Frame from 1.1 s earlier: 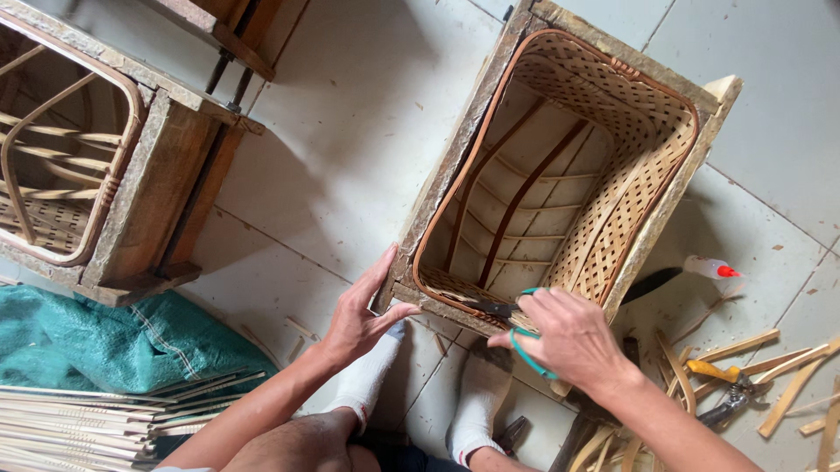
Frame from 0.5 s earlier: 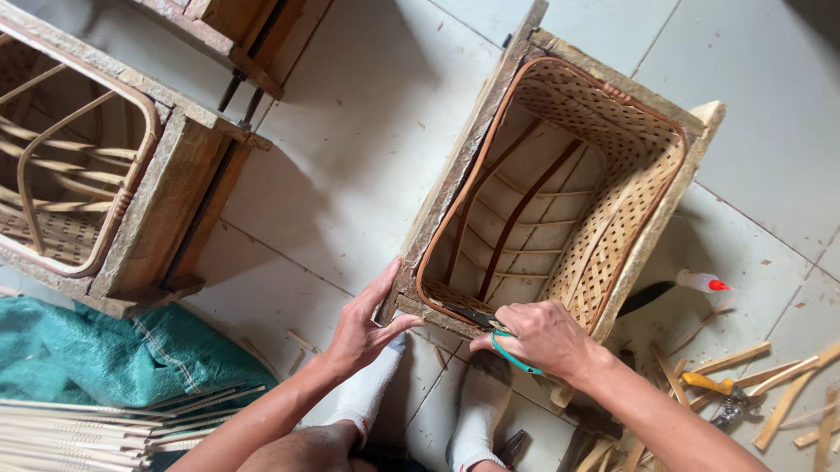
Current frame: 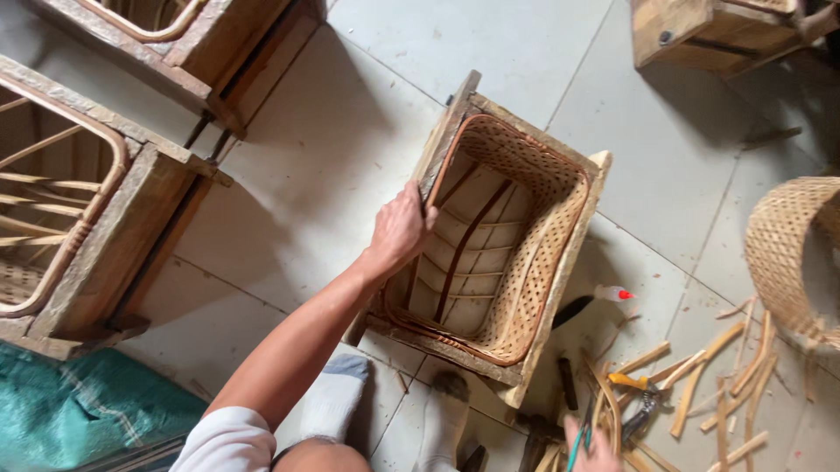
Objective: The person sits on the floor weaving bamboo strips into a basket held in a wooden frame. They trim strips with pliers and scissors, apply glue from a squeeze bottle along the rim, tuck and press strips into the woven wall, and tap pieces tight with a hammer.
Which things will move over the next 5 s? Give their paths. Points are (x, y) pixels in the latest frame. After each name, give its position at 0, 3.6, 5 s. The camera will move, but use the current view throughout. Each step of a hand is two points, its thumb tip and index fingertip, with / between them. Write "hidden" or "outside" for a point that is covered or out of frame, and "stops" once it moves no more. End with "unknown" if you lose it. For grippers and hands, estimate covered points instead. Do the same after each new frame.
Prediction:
long pale rattan strip: hidden (254, 408) (516, 373)
left hand: (435, 203)/(412, 187) (83, 252)/(58, 207) (455, 205)/(452, 134)
right hand: (574, 406)/(587, 406) (747, 270)/(698, 261) (592, 277)/(641, 248)

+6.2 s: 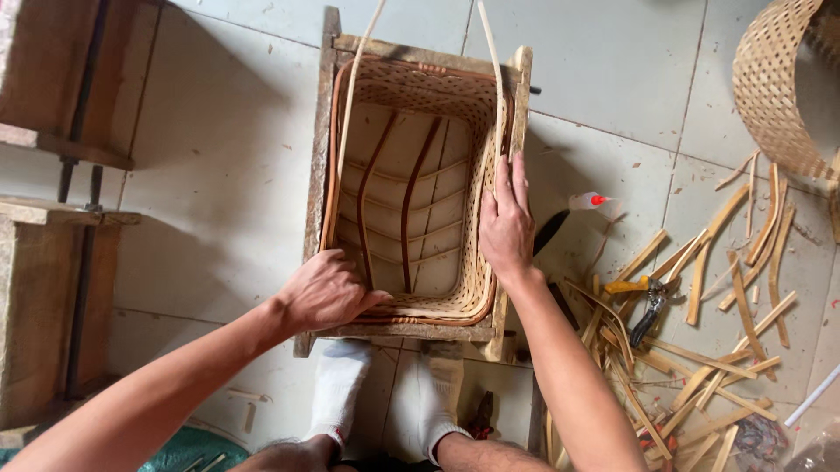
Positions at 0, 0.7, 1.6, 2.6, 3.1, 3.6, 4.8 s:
wooden frame with woven basket: (417, 190) (409, 238) (409, 239) (408, 254) (410, 252) (419, 248) (418, 236)
long pale rattan strip: (420, 311) (407, 363) (379, 369) (401, 375) (401, 369) (409, 369) (411, 355)
left hand: (385, 304)/(330, 313) (379, 361)/(331, 366) (464, 399)/(472, 355) (415, 151)/(428, 143) (435, 159)/(441, 111) (481, 150)/(449, 106) (338, 174)/(337, 112)
right hand: (488, 190)/(504, 155) (482, 241)/(499, 208) (486, 243)/(500, 208) (476, 247)/(523, 220) (482, 191)/(510, 186) (490, 161)/(502, 149) (393, 112)/(370, 65)

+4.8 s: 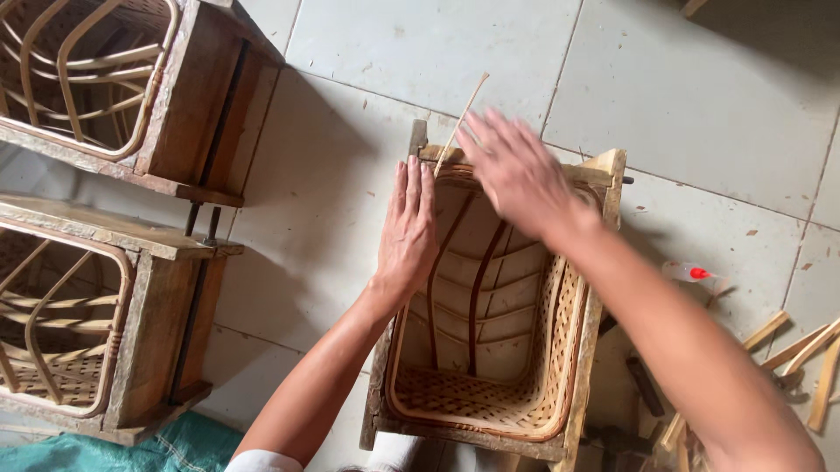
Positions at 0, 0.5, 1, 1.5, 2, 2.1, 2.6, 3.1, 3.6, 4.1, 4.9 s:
wooden frame with woven basket: (492, 299) (495, 296) (495, 298) (501, 295) (494, 295) (498, 294) (506, 289) (499, 292) (489, 300) (487, 305) (466, 302)
long pale rattan strip: (472, 423) (473, 421) (475, 422) (477, 421) (475, 420) (477, 422) (513, 428) (526, 427) (469, 424) (466, 430) (455, 431)
left hand: (417, 222)/(422, 165) (428, 206)/(395, 157) (427, 200)/(405, 171) (433, 197)/(410, 165) (432, 197)/(413, 161) (431, 198)/(411, 165) (432, 196)/(412, 160) (432, 196)/(412, 159) (425, 204)/(403, 160) (479, 186)/(502, 176) (453, 183)/(479, 173)
right hand: (477, 167)/(459, 122) (477, 187)/(489, 185) (465, 188)/(473, 158) (444, 168)/(443, 154) (537, 190)/(536, 176) (536, 182)/(534, 174) (406, 413)/(409, 397) (417, 375)/(419, 360) (537, 194)/(540, 189) (531, 198)/(533, 192) (544, 243)/(607, 219)

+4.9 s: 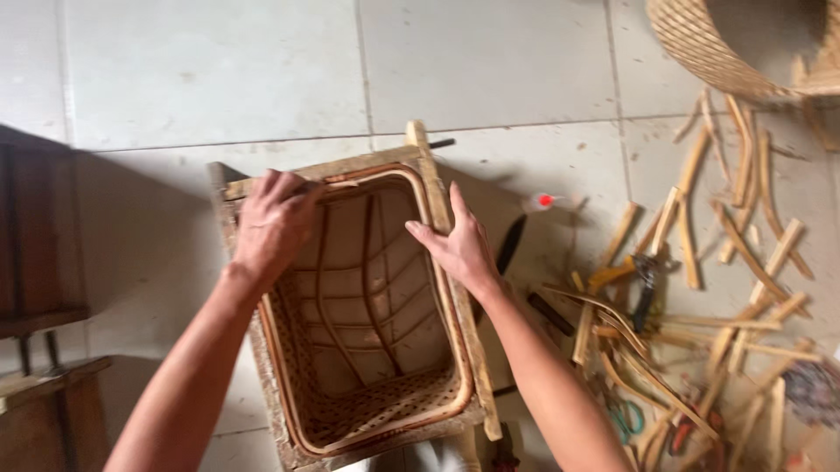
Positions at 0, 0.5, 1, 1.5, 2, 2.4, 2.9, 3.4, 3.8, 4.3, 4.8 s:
wooden frame with woven basket: (361, 302) (355, 306) (365, 301) (382, 288) (384, 290) (380, 292) (384, 292) (372, 294) (372, 298) (372, 300) (370, 307)
long pale rattan strip: (391, 426) (383, 429) (396, 422) (406, 414) (407, 415) (399, 419) (398, 422) stops
yellow-handled cutting pliers: (637, 275) (637, 275) (633, 267) (659, 287) (489, 297) (389, 255) (380, 240) (374, 243) (643, 288) (618, 311) (618, 311)
left hand: (303, 197)/(323, 178) (302, 206)/(322, 180) (308, 202)/(325, 180) (332, 185)/(344, 168) (340, 187)/(348, 173) (337, 197)/(345, 167) (338, 199)/(351, 174) (331, 198)/(345, 176) (326, 194)/(359, 170) (355, 197)/(353, 193) (351, 223)/(340, 193)
right hand: (406, 219)/(456, 175) (436, 206)/(465, 171) (612, 254)/(671, 283) (634, 291)/(675, 297) (476, 324)/(472, 282) (388, 287)/(407, 308) (381, 271)/(392, 281) (369, 267)/(380, 278) (612, 292)/(649, 268) (553, 268)/(546, 255) (356, 193)/(355, 204)

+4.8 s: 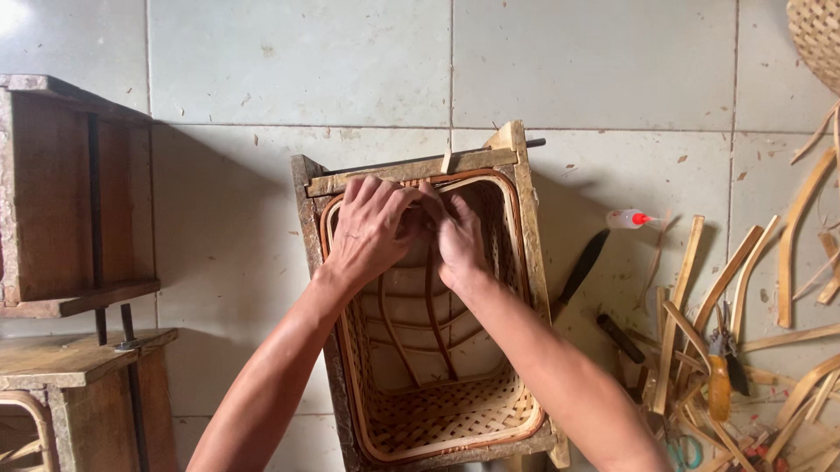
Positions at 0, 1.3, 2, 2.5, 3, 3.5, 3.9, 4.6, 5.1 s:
wooden frame with woven basket: (430, 312) (437, 309) (438, 270) (417, 308) (428, 301) (425, 294) (421, 293) (423, 292) (436, 293)
long pale rattan strip: (459, 442) (459, 439) (468, 398) (467, 432) (486, 430) (493, 420) (487, 424) (491, 418) (498, 410)
dark hammer: hidden hidden hidden hidden hidden hidden hidden (622, 395) (681, 287)
left hand: (416, 221)/(410, 190) (430, 213)/(430, 200) (424, 167)/(421, 164) (371, 221)/(380, 200) (396, 210)/(395, 195) (396, 202)/(386, 204) (391, 204)/(391, 194) (390, 205)/(392, 192) (400, 197)/(389, 197)
right hand: (427, 191)/(421, 200) (481, 208)/(509, 177) (477, 158)/(496, 126) (439, 147)/(428, 150) (443, 156)/(440, 163) (572, 361)/(578, 363) (577, 350)/(587, 366) (600, 419)/(624, 390) (675, 328)/(655, 313)

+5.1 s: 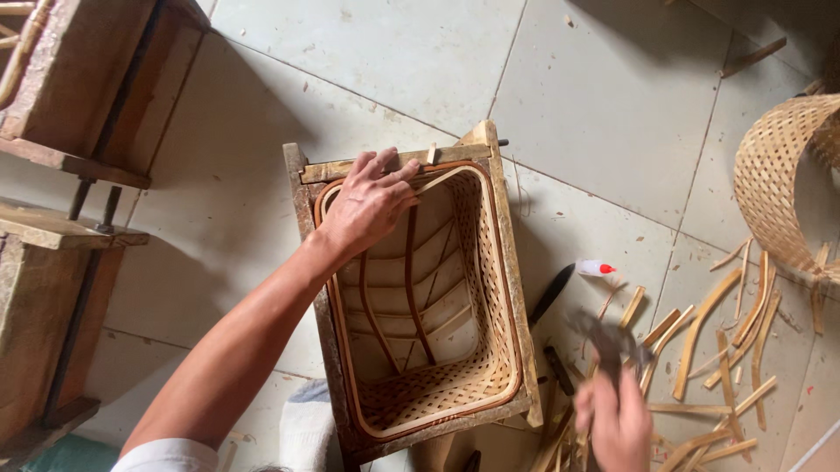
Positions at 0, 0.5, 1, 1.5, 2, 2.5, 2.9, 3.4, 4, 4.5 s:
long pale rattan strip: (444, 413) (444, 418) (446, 422) (447, 418) (415, 425) (446, 417) (447, 421) (452, 409) (450, 411) (444, 417)
dark hammer: (610, 349) (506, 174) (527, 368) (508, 370) (407, 395) (603, 424) (543, 401) (596, 414) hidden hidden
left hand: (416, 201)/(404, 198) (415, 200)/(418, 193) (423, 201)/(411, 199) (423, 198)/(410, 194) (428, 196)/(412, 193) (424, 195)/(416, 192) (405, 194)/(399, 195) (400, 192)/(406, 188) (403, 205)/(397, 199) (394, 213)/(388, 206)
right hand: (602, 378)/(589, 363) (515, 207)/(517, 201) (551, 401)/(554, 369) (524, 400)/(524, 366) (425, 421)/(424, 394) (578, 464)/(583, 443) (567, 453)/(554, 432) (577, 417)/(569, 401) (581, 411)/(580, 396) (360, 323)/(372, 324)

